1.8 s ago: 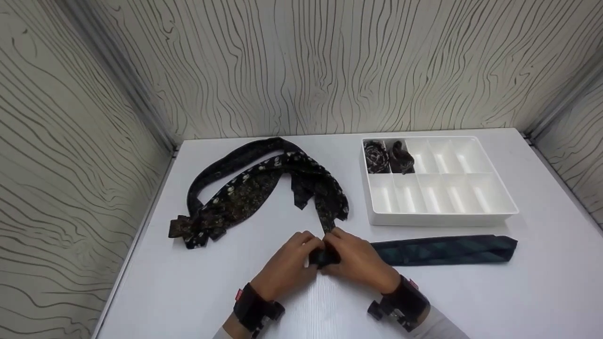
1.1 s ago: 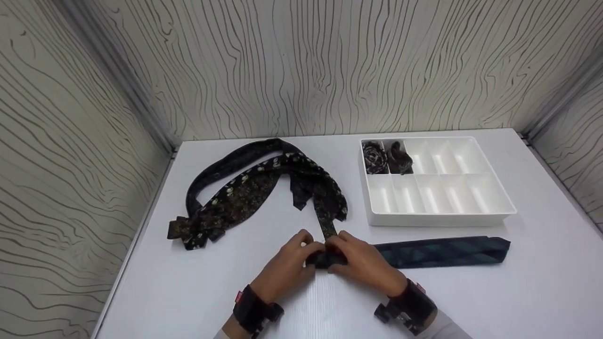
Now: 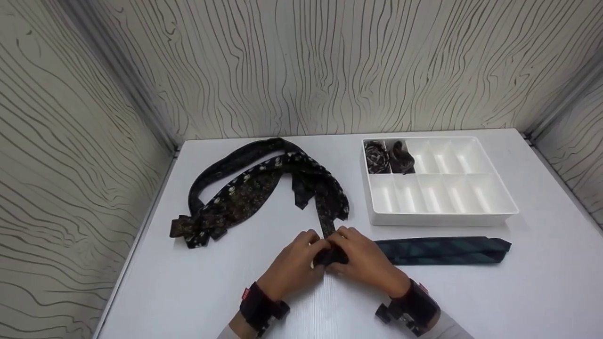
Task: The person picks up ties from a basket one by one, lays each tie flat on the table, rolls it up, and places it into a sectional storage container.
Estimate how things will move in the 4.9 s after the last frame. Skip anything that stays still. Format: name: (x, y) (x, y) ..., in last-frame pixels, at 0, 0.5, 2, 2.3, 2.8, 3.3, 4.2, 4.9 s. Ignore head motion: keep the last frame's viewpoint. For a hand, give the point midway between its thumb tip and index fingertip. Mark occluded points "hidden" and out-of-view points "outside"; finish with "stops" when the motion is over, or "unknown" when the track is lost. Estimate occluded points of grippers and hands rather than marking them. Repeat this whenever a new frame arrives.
dark teal striped tie: (410, 251) (407, 251) (406, 252) (406, 252) (404, 253) (402, 252) (399, 251) (346, 265)
left hand: (336, 263) (341, 264) (343, 268) (344, 266) (345, 266) (347, 268) (347, 274) (348, 274)
right hand: (335, 263) (341, 266) (342, 269) (344, 267) (345, 266) (347, 269) (344, 272) (348, 273)

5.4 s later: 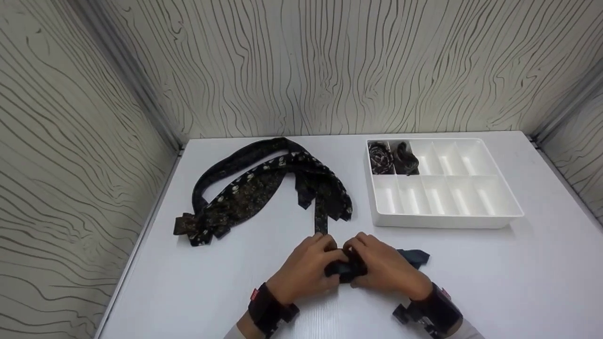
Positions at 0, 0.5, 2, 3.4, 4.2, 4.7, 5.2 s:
dark teal striped tie: (349, 266) (349, 268) (347, 266) (346, 259) (335, 245) (340, 251) (357, 231)
left hand: (350, 274) (351, 277) (354, 273) (346, 256) (347, 254) (345, 258) (339, 228)
right hand: (354, 275) (358, 276) (352, 274) (354, 267) (348, 254) (346, 262) (363, 239)

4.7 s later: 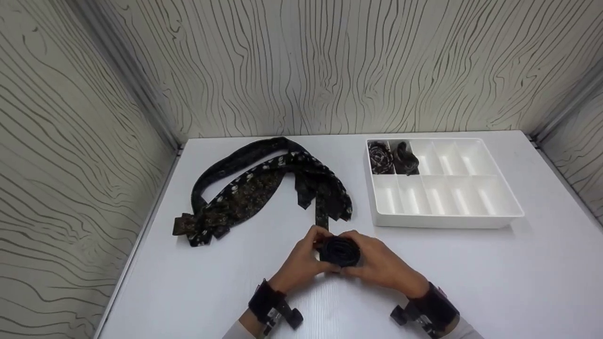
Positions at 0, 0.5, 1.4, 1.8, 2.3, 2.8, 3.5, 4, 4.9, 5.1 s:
dark teal striped tie: (340, 251) (357, 232) (428, 155) (435, 147) (428, 153) (425, 149) (424, 153) (424, 156) (427, 160) (427, 160)
left hand: (345, 258) (338, 229) (382, 202) (385, 202) (385, 203) (386, 203) (386, 203) (386, 206) (312, 203) (286, 205)
right hand: (346, 262) (363, 239) (437, 165) (445, 156) (439, 164) (437, 161) (435, 167) (435, 171) (370, 199) (353, 214)

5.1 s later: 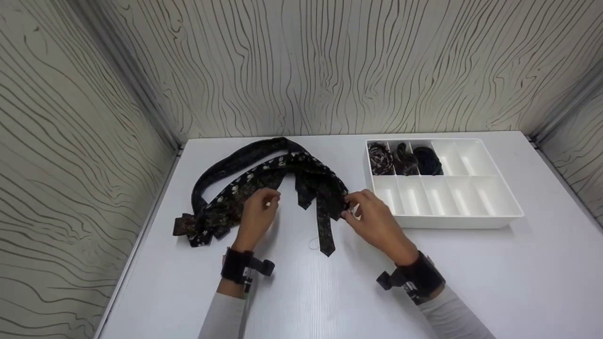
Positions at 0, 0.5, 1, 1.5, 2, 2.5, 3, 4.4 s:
brown patterned tie: (256, 186) (256, 186) (258, 189) (259, 189) (259, 188) (260, 187) (270, 200) (364, 249)
left hand: (287, 205) (217, 213) (192, 230) (185, 237) (168, 244) (155, 236) (158, 224) (221, 258)
right hand: (353, 214) (338, 215) (345, 208) (343, 213) (344, 217) (339, 220) (368, 245) (518, 247)

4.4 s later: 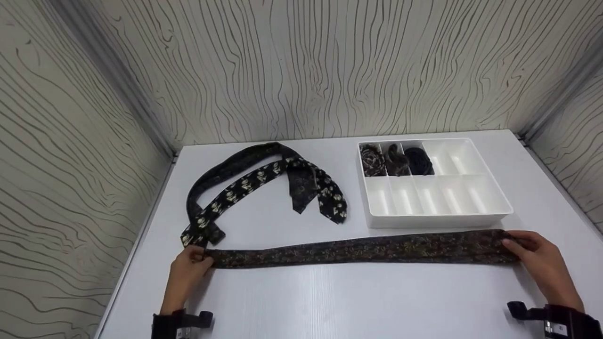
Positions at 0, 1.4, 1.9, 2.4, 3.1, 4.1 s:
brown patterned tie: (358, 250) (357, 250) (358, 251) (386, 249) stops
left hand: (217, 263) (247, 259) (254, 255) (271, 256) (267, 264) (271, 270)
right hand: (510, 244) (380, 265) (372, 267) (306, 266) (292, 267) (274, 273)

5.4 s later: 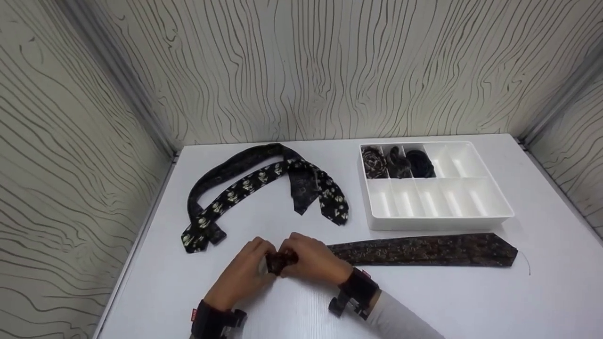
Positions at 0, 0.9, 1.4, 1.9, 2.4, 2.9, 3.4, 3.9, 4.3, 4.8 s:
left hand: (285, 274) (298, 274) (306, 277) (308, 276) (312, 278) (315, 276) (314, 272) (320, 274) (320, 271) (317, 269)
right hand: (288, 274) (298, 274) (305, 275) (311, 276) (312, 277) (315, 276) (314, 274) (318, 275) (320, 275) (325, 274)

